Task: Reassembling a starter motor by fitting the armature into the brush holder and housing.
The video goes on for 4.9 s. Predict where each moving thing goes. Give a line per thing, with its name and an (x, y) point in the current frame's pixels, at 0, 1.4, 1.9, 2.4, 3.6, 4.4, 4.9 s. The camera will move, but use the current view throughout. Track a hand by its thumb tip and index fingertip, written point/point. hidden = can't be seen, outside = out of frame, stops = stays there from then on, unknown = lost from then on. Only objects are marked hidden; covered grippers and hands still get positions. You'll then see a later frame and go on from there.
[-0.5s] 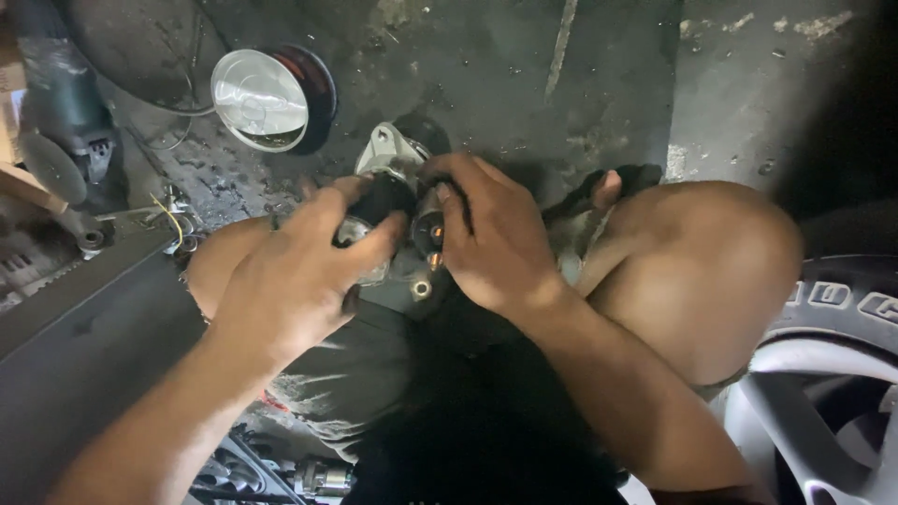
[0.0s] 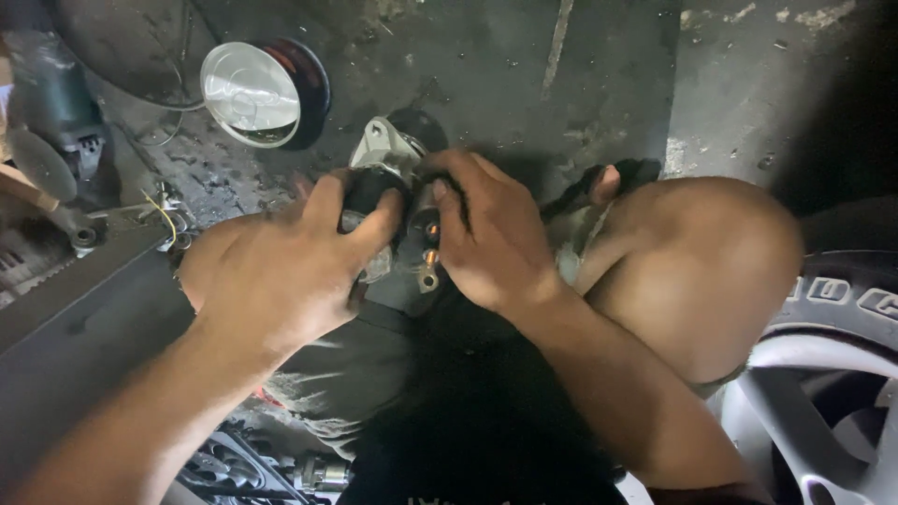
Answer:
starter motor with solenoid: (386, 208) (359, 252) (432, 463) (424, 460) (422, 494) (412, 499) outside
left hand: (339, 273)/(386, 197) (352, 291)/(336, 201) outside/(435, 427) (421, 494)/(421, 421) outside/(423, 473) outside outside/(395, 471)
right hand: (443, 183)/(425, 170) (390, 277)/(403, 224) (455, 452)/(473, 420) (441, 449)/(452, 415) (428, 493)/(448, 472) (425, 499)/(449, 470) outside

